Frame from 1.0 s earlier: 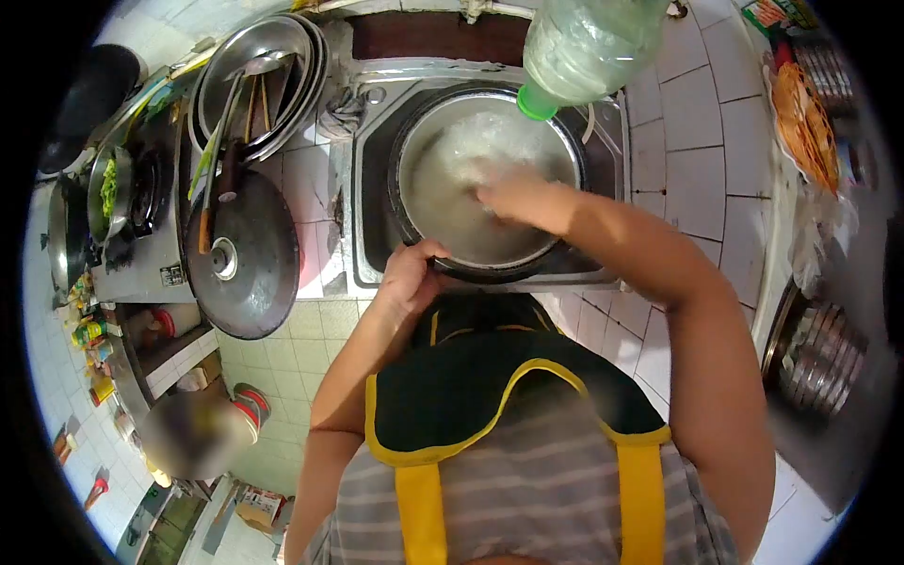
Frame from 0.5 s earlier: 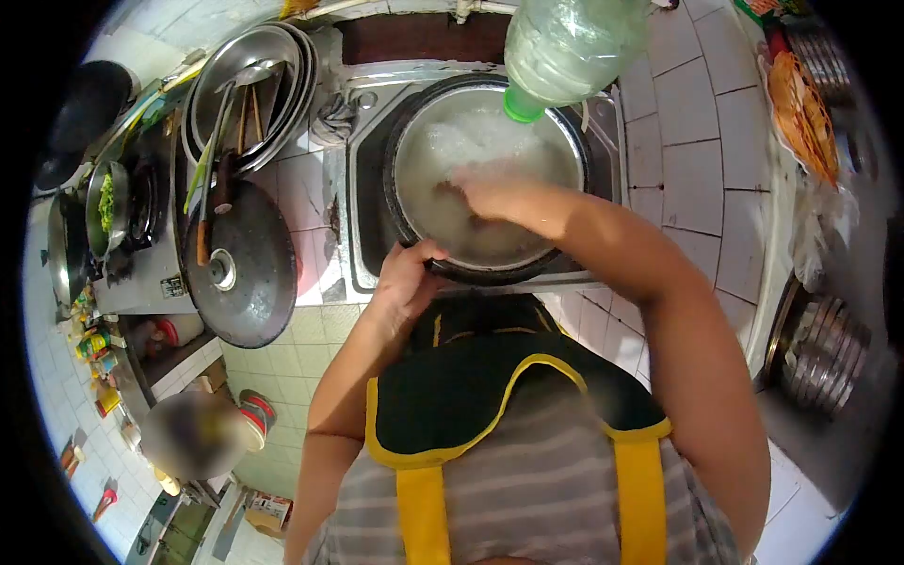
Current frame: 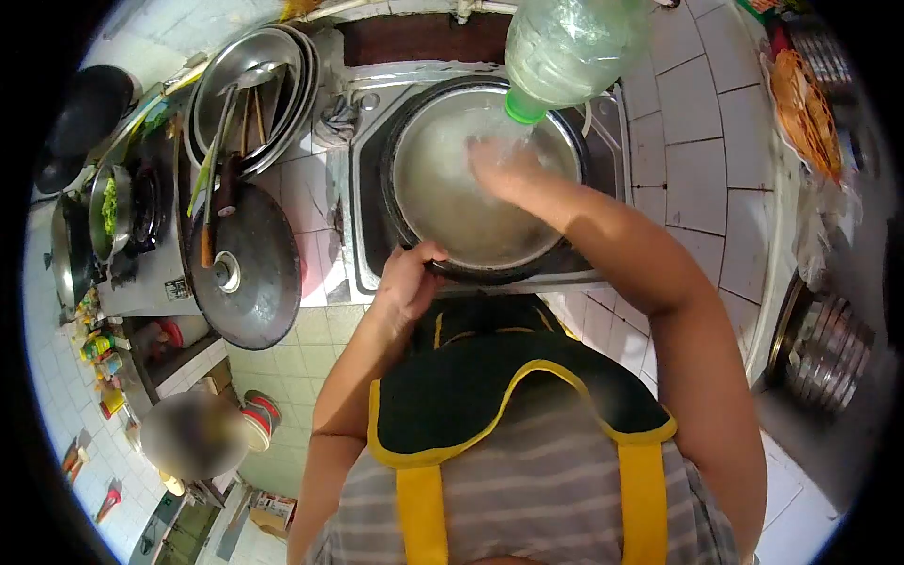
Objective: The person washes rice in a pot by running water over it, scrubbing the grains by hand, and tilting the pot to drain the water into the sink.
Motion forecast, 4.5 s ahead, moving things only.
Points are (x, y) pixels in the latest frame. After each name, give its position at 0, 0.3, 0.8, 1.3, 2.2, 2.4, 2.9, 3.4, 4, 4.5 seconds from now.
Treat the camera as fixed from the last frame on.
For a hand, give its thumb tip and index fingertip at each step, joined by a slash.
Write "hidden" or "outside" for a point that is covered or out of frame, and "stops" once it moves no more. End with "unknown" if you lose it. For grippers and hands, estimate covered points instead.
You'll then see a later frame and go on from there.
black-rimmed metal pot of rice: (484, 179) (491, 181) (485, 187) (486, 178) (478, 173) (474, 171) (460, 185) (502, 200) (538, 202) (545, 197)
left hand: (443, 251)/(447, 234) (445, 252)/(450, 234) (442, 261)/(450, 243) (440, 250)/(445, 239) (437, 250)/(445, 238) (433, 249)/(442, 241) (420, 267)/(419, 242) (443, 274)/(442, 244) (447, 255)/(457, 223) (457, 253)/(460, 213)
right hand: (474, 161)/(477, 158) (428, 230)/(430, 225) (498, 187)/(481, 170) (467, 204)/(446, 183) outside (551, 0)/outside (559, 137)/(565, 115) (608, 168)/(613, 143) (644, 175)/(650, 147) (652, 166)/(659, 133)

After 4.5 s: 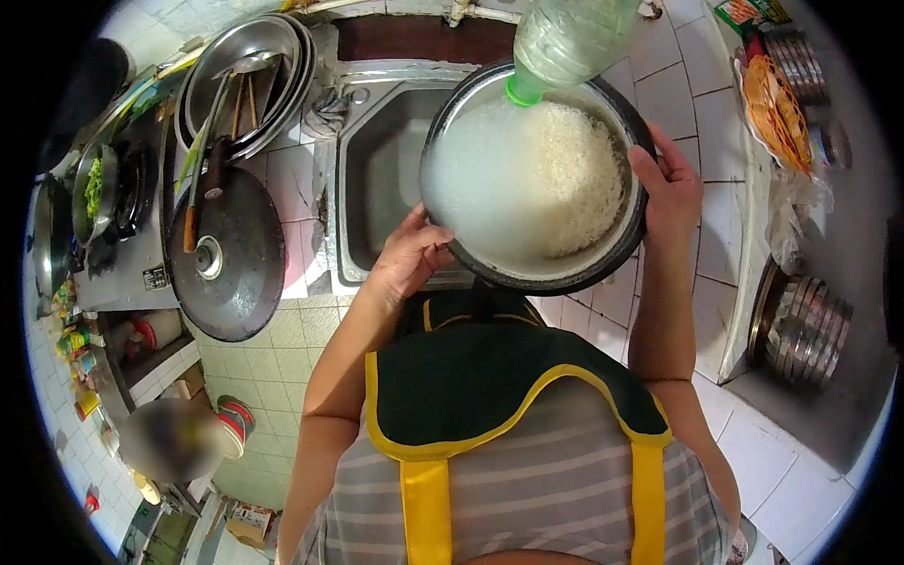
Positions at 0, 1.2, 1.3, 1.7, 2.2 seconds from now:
black-rimmed metal pot of rice: (537, 178) (548, 166) (549, 165) (554, 162) (565, 163)
left hand: (449, 233)/(451, 197) (455, 232)/(456, 187) (458, 229)/(459, 186) (460, 223)/(462, 180) (474, 223)/(475, 180)
right hand: (635, 148)/(641, 122) (643, 138)/(654, 110) (646, 136)/(657, 110) (650, 134)/(662, 105) (659, 135)/(674, 108)

